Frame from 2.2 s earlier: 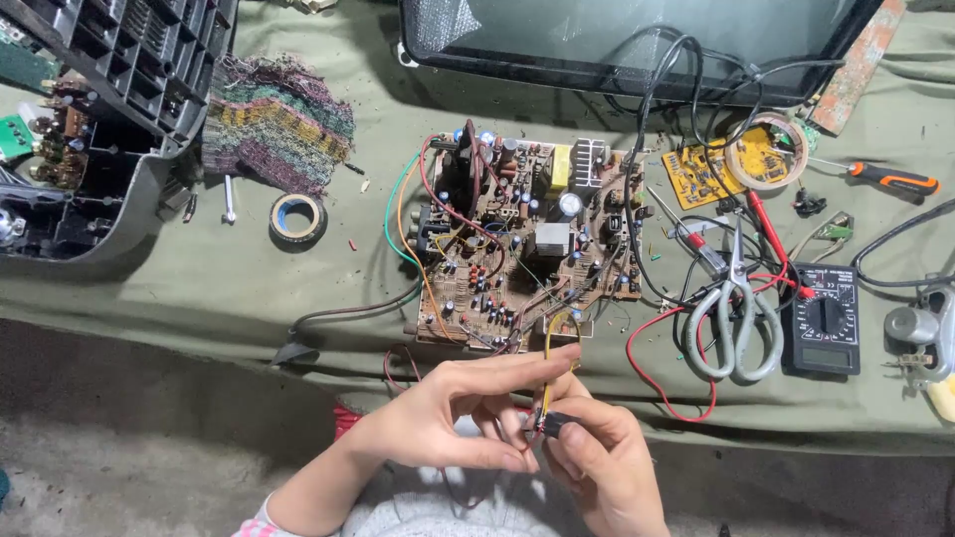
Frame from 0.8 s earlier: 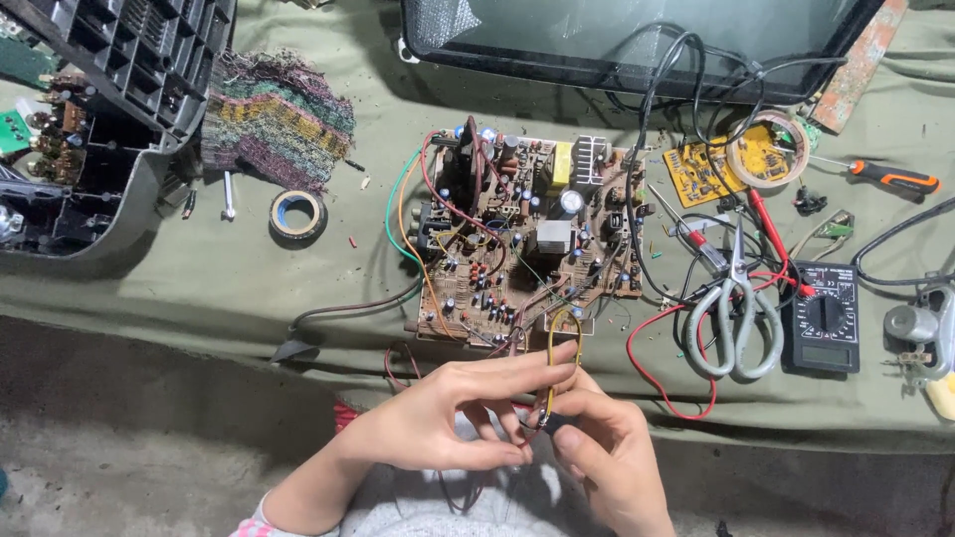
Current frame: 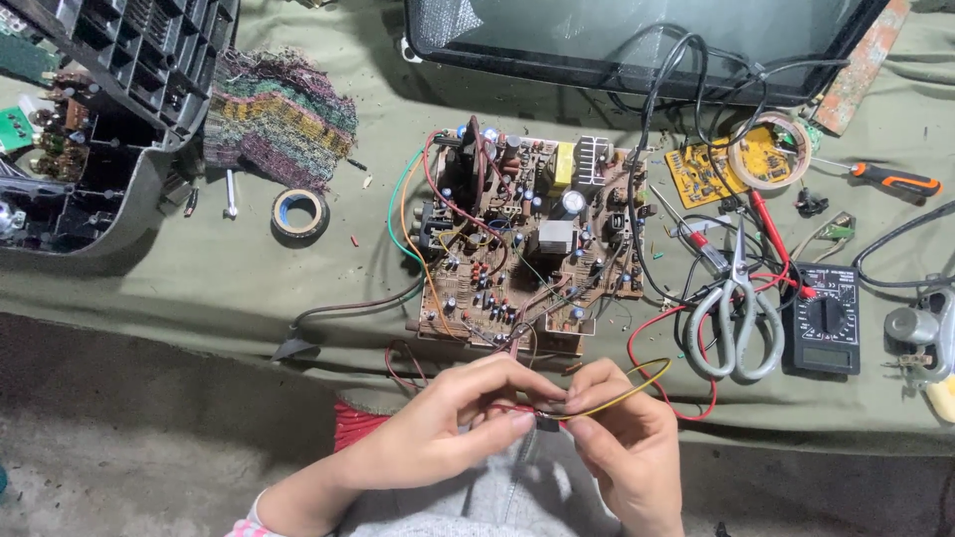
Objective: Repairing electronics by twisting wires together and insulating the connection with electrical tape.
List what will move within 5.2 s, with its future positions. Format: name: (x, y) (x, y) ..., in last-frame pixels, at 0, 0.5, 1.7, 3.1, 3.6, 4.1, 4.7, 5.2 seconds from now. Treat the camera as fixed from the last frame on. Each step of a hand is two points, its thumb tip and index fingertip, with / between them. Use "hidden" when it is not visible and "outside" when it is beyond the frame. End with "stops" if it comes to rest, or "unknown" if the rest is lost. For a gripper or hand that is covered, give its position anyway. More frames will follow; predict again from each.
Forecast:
yellow wire: (645, 382) (665, 388) (621, 363) (644, 407) (658, 424) (661, 443) (668, 449) (655, 413)
small black rectangular component: (548, 424) (546, 430) (548, 418) (544, 449) (542, 448) (523, 436) (532, 410) (555, 398)
left hand: (523, 423)/(556, 402) (527, 413)/(547, 408) (529, 412)/(539, 393) (526, 427)/(546, 419) (531, 434)/(540, 425) (526, 445)/(513, 439) (519, 418)/(525, 434) (534, 416)/(520, 375)
right hand: (572, 428)/(570, 411) (579, 417)/(583, 405) (560, 438)/(563, 444) (575, 438)/(583, 454) (569, 441)/(574, 448) (551, 452)/(552, 435) (547, 444)/(549, 427) (578, 428)/(578, 428)

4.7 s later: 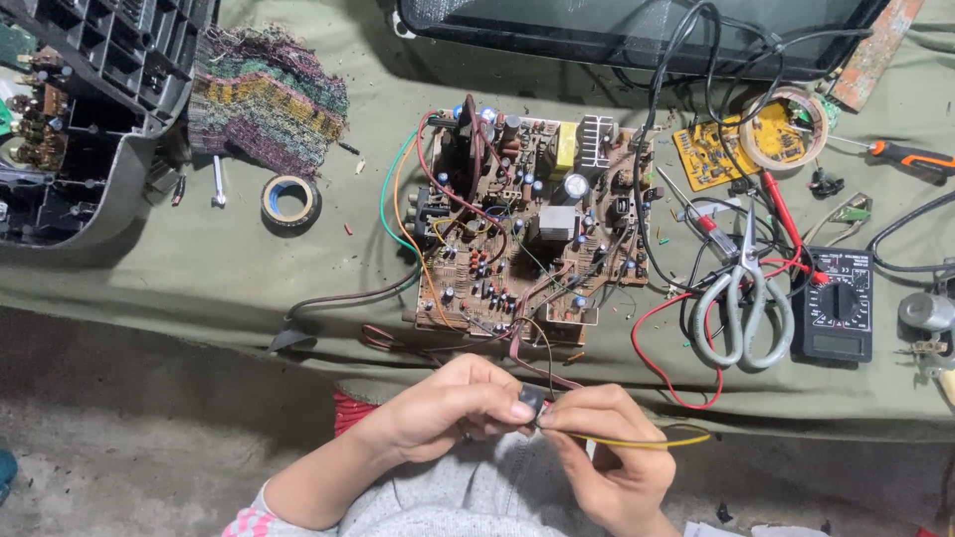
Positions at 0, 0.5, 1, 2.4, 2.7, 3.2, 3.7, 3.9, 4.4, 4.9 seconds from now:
yellow wire: (671, 443) (659, 405) (652, 408) (656, 403) (660, 406) (665, 405) (645, 397) (648, 400) (668, 420) (665, 416)
small black rectangular component: (531, 401) (555, 390) (546, 411) hidden (536, 444) (573, 431) (561, 435) (556, 437) (540, 421) (545, 411)
thin dark red wire: (379, 343) (376, 348) (386, 370) (390, 365) (390, 364) (384, 353) (382, 385) (384, 386) (378, 385) (377, 379)
left hand: (517, 410)/(523, 427) (532, 410)/(518, 367) (521, 414)/(546, 426) (529, 433)/(534, 423) (528, 434)/(525, 447) (534, 419)/(565, 400) (538, 400)/(563, 432) (532, 419)/(552, 410) (539, 433)/(521, 436) (543, 430)/(538, 416)
right hand: (546, 436)/(548, 420) (579, 420)/(578, 420) (570, 437)/(569, 433) (558, 433)/(553, 423) (557, 430)/(553, 421) (599, 426)/(598, 421) (584, 429)/(587, 444) (582, 428)/(583, 431) (565, 435)/(564, 422) (572, 428)/(569, 413)

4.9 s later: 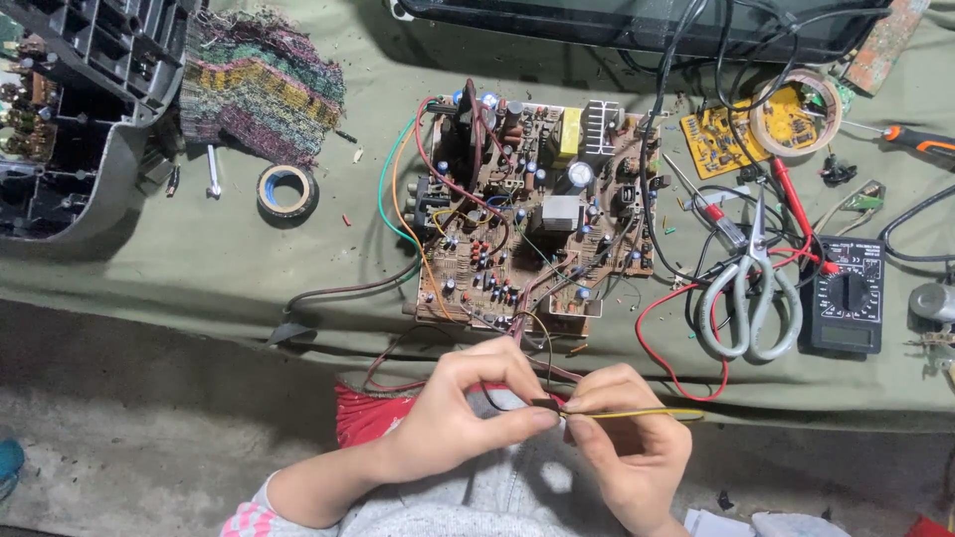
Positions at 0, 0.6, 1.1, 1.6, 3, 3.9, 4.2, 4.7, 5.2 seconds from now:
yellow wire: (668, 412) (663, 381) (658, 397) (654, 406) (661, 389) (662, 407) (676, 415) (678, 443) (692, 503)
small black rectangular component: (545, 406) (567, 401) (569, 397) hidden hidden hidden hidden hidden hidden
thin dark red wire: (373, 373) (368, 371) (368, 374) (366, 375) (372, 372) (370, 363) (379, 369) (390, 360) (393, 350)
left hand: (543, 425)/(538, 410) (540, 407)/(550, 319) (545, 419)/(570, 417) (542, 411)/(560, 393) (530, 446)/(549, 445) (563, 404)/(557, 393) (540, 420)/(554, 425) (542, 441)/(544, 452) (524, 498)/(526, 503)
right hand: (573, 422)/(570, 407) (593, 413)/(592, 403) (597, 410)/(599, 425) (585, 418)/(591, 430) (567, 425)/(566, 421) (596, 412)/(605, 416) (578, 418)/(580, 413) (567, 443)/(571, 438) (545, 484)/(550, 503)

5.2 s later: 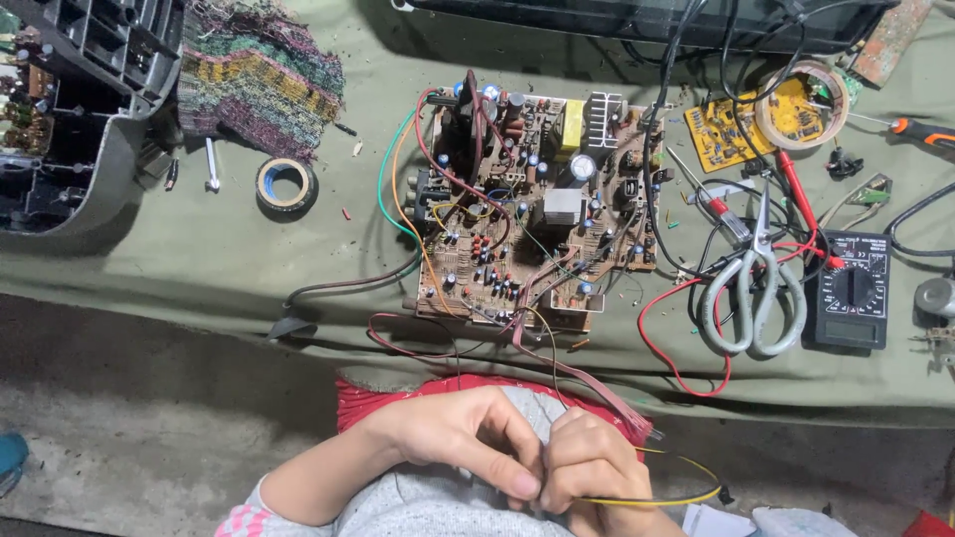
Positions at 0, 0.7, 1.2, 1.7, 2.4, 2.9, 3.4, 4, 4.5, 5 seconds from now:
yellow wire: (692, 500) (686, 421) (679, 450) (677, 423) (672, 407) (659, 428) (662, 408) (660, 376) (656, 384) (624, 386)
thin dark red wire: (388, 345) (386, 341) (394, 345) (392, 346) (402, 354) (400, 354) (403, 341) (403, 339) (410, 340) (407, 350)
left hand: (522, 494)/(524, 499) (553, 398)/(553, 392) (549, 430)/(550, 406) (544, 396)/(551, 372) (537, 419)/(531, 414) (527, 437)/(521, 436) (531, 397)/(546, 377) (533, 418)/(533, 418) (519, 410)/(522, 410) (526, 435)/(523, 438)
right hand: (543, 479)/(548, 499) (574, 404)/(576, 403) (573, 406)/(584, 401) (569, 395)/(574, 389) (555, 416)/(559, 407) (541, 437)/(551, 428) (555, 404)/(564, 404) (560, 413)/(565, 407) (551, 414)/(551, 405) (564, 419)/(564, 408)

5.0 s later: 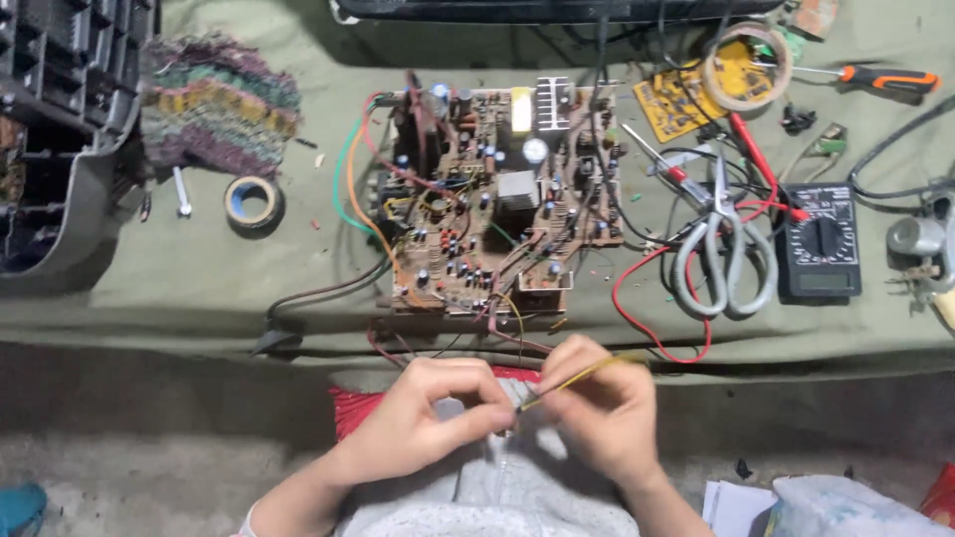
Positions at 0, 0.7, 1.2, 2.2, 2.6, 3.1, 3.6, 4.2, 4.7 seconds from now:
yellow wire: (597, 365) (533, 417) (577, 454) (455, 370) (394, 356) (300, 342) (327, 170) (591, 413) (531, 323)
thin dark red wire: (382, 351) (353, 460) (355, 329) (349, 457) (284, 460) (211, 409) (361, 374) (381, 345) (387, 430)
pinkish-brown ribbon cable: (522, 345) (522, 345) (522, 345) (500, 318) (538, 349) (537, 359) (537, 359) (537, 359) (521, 342)
left hand: (503, 421)/(502, 425) (305, 529)/(304, 518) (459, 426)/(471, 401) (314, 401)/(321, 382) (265, 378)/(277, 331) (145, 355)/(133, 329) (298, 328)/(289, 314) (377, 480)/(389, 465) (387, 366)/(396, 333)
right hand: (545, 405)/(542, 394) (620, 361)/(601, 380) (551, 455)/(508, 432) (536, 332)/(523, 296) (565, 349)/(582, 339) (782, 352)/(865, 318) (543, 379)/(549, 322) (642, 385)/(637, 363) (559, 354)/(559, 318)

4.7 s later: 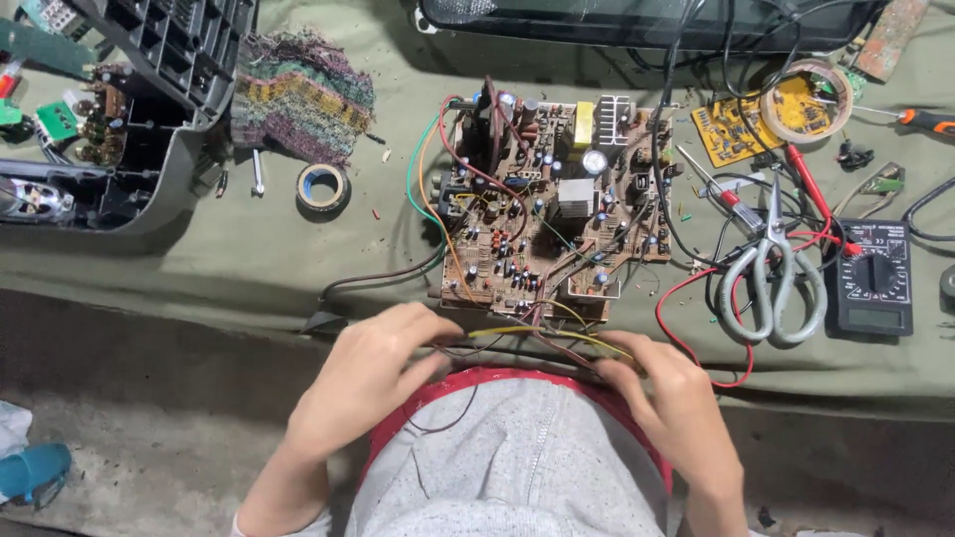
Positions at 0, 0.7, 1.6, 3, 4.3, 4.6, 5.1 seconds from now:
yellow wire: (582, 337) (570, 358) (388, 308) (354, 373) (365, 344) stops
thin dark red wire: (436, 427) (534, 428) (210, 465) (262, 436) (296, 397) stops
pinkish-brown ribbon cable: (570, 355) (538, 329) (546, 321) (583, 351) (603, 330) stops
left hand: (440, 364)/(452, 333) (424, 343)/(456, 300) (144, 358)/(319, 401) (266, 377)/(281, 338) (584, 336)/(594, 324) (589, 344)/(599, 328) (587, 353)/(593, 332)
right hand: (605, 372)/(606, 336) (549, 381)/(522, 345) (549, 363)/(550, 323) (620, 364)/(601, 365) (610, 355)/(600, 341) (604, 364)/(593, 354) (600, 365)/(589, 354)

